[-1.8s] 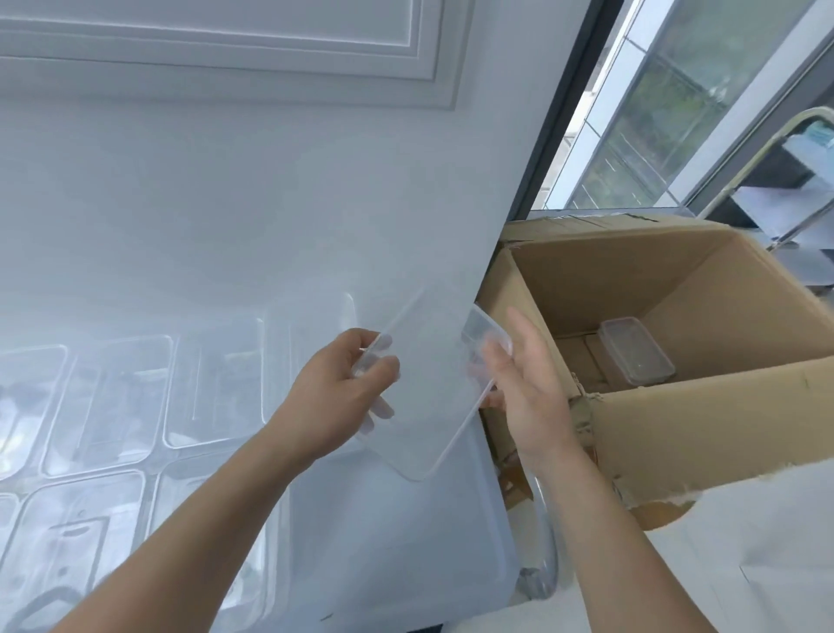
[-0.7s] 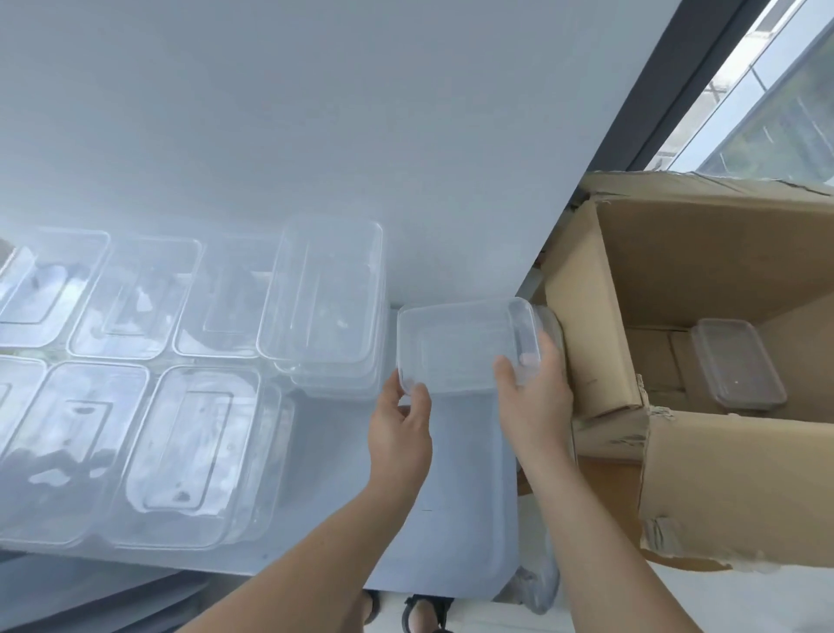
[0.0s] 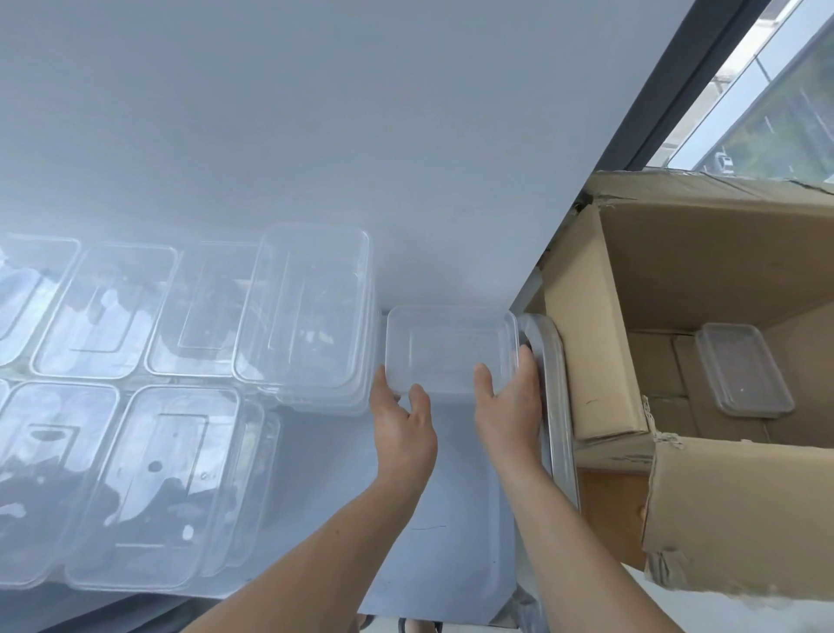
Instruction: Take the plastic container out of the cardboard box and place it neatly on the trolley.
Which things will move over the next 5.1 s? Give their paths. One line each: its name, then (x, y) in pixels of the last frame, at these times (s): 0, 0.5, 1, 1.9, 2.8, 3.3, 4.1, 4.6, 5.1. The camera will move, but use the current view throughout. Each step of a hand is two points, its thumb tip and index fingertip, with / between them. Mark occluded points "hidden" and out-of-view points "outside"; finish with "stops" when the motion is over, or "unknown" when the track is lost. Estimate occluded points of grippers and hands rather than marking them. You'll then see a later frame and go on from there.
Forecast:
clear plastic container: (745, 369) (745, 369) (745, 369) (745, 369) (745, 369) (745, 369) (759, 364) (716, 375) (721, 374)
left hand: (415, 383)/(380, 363) (419, 385)/(371, 365) (418, 414)/(383, 392) outside/(631, 629) outside outside (817, 303)/(766, 293) (767, 320)/(724, 310) (773, 320)/(726, 311)
right hand: (482, 362)/(526, 342) (471, 373)/(525, 340) (479, 418)/(514, 368) outside outside outside (769, 323)/(770, 323) (734, 364)/(772, 349) (736, 368)/(772, 358)

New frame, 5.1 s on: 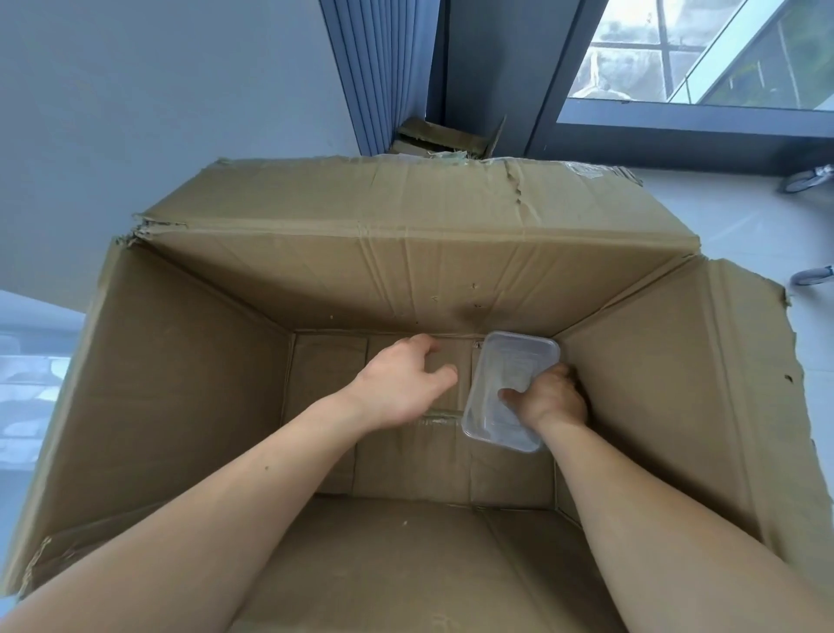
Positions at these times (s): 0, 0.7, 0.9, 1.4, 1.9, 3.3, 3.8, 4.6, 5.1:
clear plastic container: (511, 390) (465, 369) (439, 376) (421, 386) (422, 383) (99, 527) outside outside outside
clear plastic container: hidden (510, 585) (510, 585) (510, 585) (519, 399) outside hidden hidden outside
left hand: (453, 365)/(435, 342) (419, 360)/(406, 342) (396, 349)/(405, 368) (393, 355)/(393, 374) (409, 360)/(400, 364) (8, 538)/outside outside outside outside
right hand: (499, 392)/(555, 378) (467, 363)/(492, 345) (448, 374)/(478, 342) (520, 339)/(525, 345) (505, 385)/(538, 381) (433, 411)/(437, 376) outside outside outside

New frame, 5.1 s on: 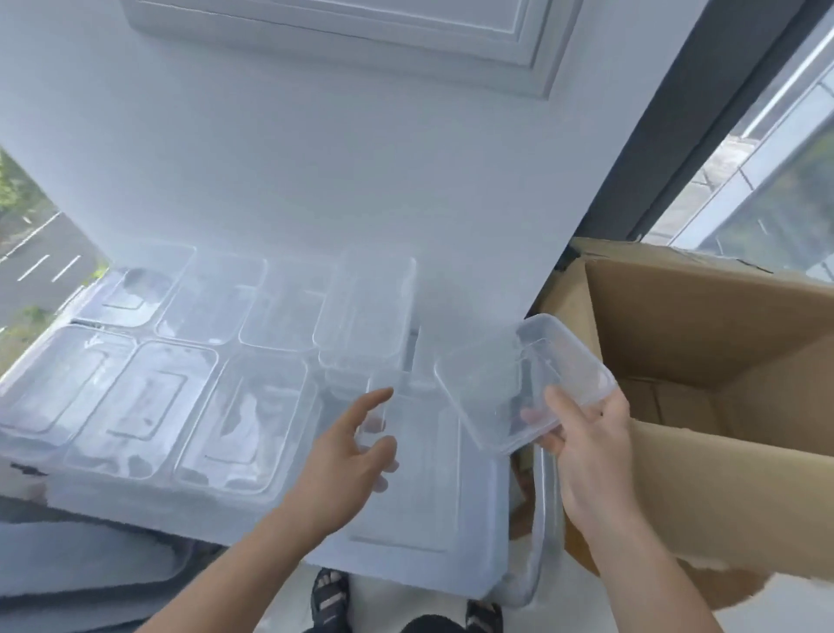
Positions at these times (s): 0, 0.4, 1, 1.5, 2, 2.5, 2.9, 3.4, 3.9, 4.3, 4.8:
clear plastic container: (401, 463) (397, 488) (397, 484) (403, 485) (408, 482) (410, 484) (408, 484) (416, 478) (461, 422) (489, 364) (484, 342)
clear plastic container: (524, 384) (489, 351) (469, 348) (474, 344) (473, 345) (475, 351) (472, 350) (472, 351) (474, 341) hidden hidden
left hand: (390, 439)/(396, 389) (392, 464)/(401, 405) (391, 461)/(382, 404) (398, 462)/(398, 413) (403, 458)/(404, 413) (404, 460)/(406, 415) (401, 461)/(403, 418) (408, 454)/(409, 409) (444, 389)/(442, 372) (437, 402)/(433, 384) (445, 371)/(415, 345)
right hand: (547, 388)/(572, 366) (499, 365)/(526, 365) (479, 359)/(505, 373) (496, 372)/(508, 384) (487, 375)/(503, 381) (484, 375)/(537, 372) (492, 365)/(535, 373) (494, 363)/(537, 361) (514, 384)/(518, 380) (542, 366)/(545, 379) (528, 349)/(536, 365)

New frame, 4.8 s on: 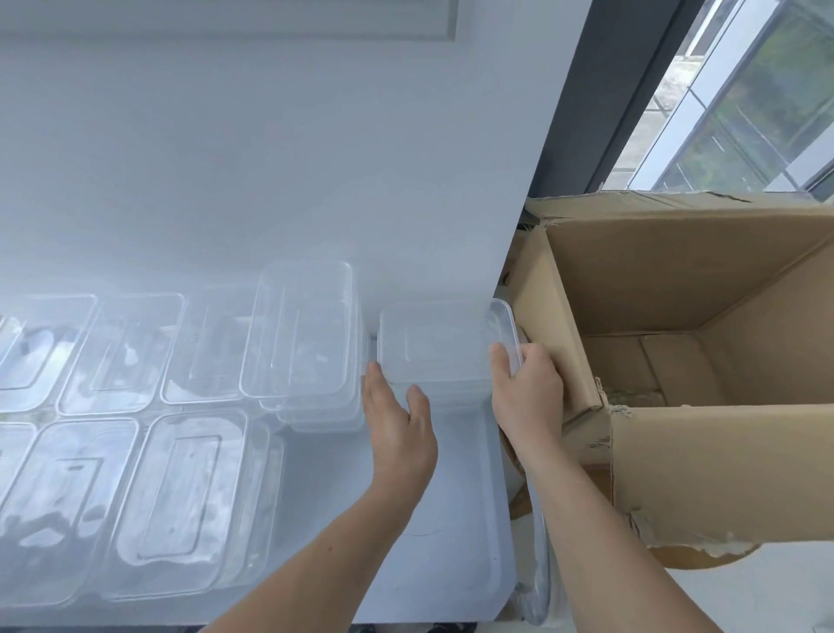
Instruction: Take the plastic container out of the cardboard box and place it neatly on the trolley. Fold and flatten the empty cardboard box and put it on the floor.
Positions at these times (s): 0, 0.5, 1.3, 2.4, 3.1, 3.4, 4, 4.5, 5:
large cardboard box: (684, 365) (684, 365) (684, 365) (684, 365) (684, 365) (684, 365) (684, 365) (684, 365) (684, 338)
left hand: (407, 388)/(370, 361) (406, 389)/(369, 364) (408, 393)/(369, 365) (503, 549)/(465, 470) outside outside outside/(787, 346) outside/(788, 379) (785, 432)/(748, 411)
right hand: (498, 341)/(511, 354) (485, 349)/(503, 339) (477, 353)/(518, 330) (552, 571)/(595, 495) outside outside outside outside/(807, 351) outside

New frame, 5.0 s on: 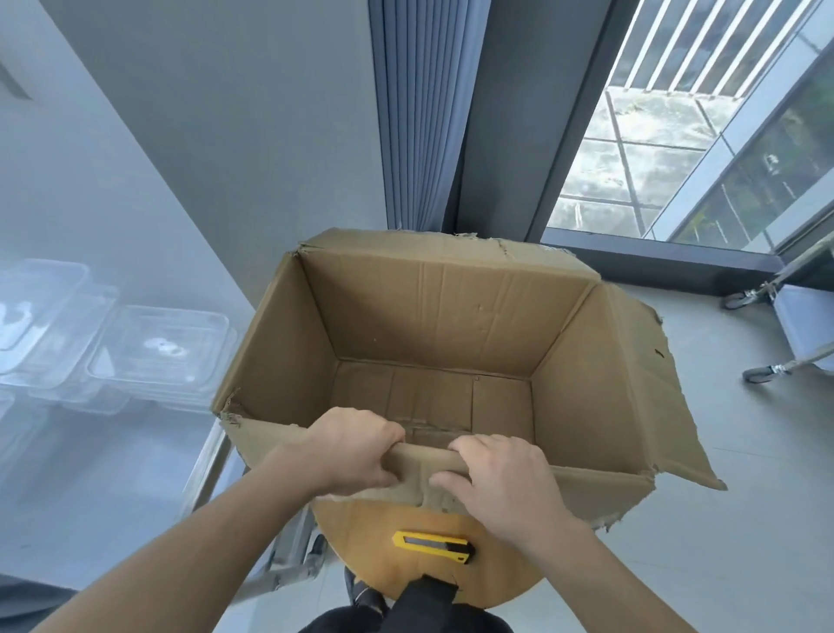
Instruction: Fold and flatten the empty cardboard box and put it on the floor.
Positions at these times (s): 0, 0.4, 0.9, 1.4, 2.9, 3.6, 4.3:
large cardboard box: (443, 378) (469, 377) (476, 401) (483, 362) (481, 341) (507, 317) (504, 355)
left hand: (398, 475)/(388, 451) (444, 358)/(430, 326) (460, 295)/(448, 250) (414, 329)/(407, 292) (370, 344)/(340, 360) (369, 186)/(328, 185) (388, 207)/(336, 217)
right hand: (430, 476)/(454, 473) (480, 348)/(505, 336) (502, 285)/(516, 276) (518, 318)/(538, 286) (597, 398)/(609, 418) (723, 257)/(768, 251) (691, 264)/(718, 288)

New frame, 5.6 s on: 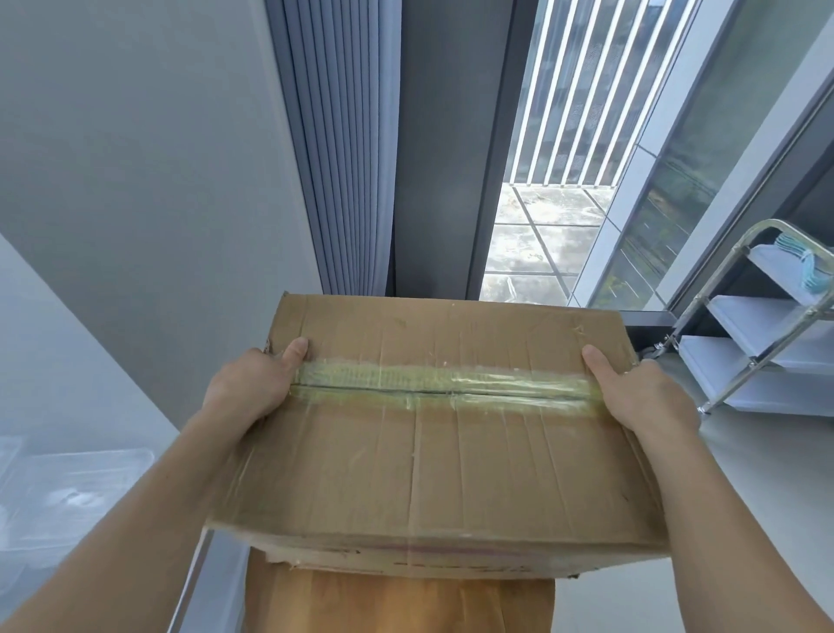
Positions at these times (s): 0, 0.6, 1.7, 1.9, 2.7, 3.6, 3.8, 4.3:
large cardboard box: (447, 431) (448, 366) (450, 484) (460, 479) stops
left hand: (301, 335)/(264, 368) (292, 290)/(265, 332) (353, 428)/(331, 396) (351, 429)/(332, 398) (364, 502)/(354, 459) outside outside outside
right hand: (593, 346)/(639, 376) (610, 307)/(641, 337) (551, 422)/(588, 406) (496, 445)/(520, 417) (413, 515)/(436, 483) outside outside outside

